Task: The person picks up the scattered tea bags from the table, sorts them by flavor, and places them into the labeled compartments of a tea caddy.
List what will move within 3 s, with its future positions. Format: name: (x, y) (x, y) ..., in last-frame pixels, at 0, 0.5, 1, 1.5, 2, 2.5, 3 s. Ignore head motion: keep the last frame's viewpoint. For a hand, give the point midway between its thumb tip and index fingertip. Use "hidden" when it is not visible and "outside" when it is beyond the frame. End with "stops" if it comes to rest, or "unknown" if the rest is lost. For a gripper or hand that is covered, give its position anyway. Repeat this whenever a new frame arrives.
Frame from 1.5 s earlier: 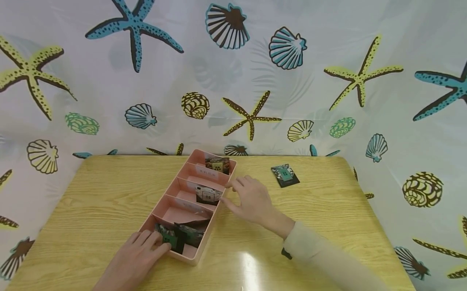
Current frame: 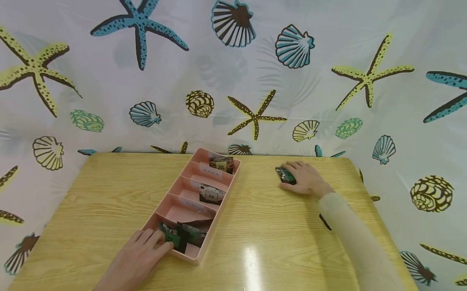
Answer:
teal and black tea bag: (287, 175) (289, 176) (289, 179) (290, 178) (285, 180) (265, 176) (238, 170)
right hand: (264, 171) (269, 173) (272, 172) (273, 169) (267, 169) (251, 167) (228, 160)

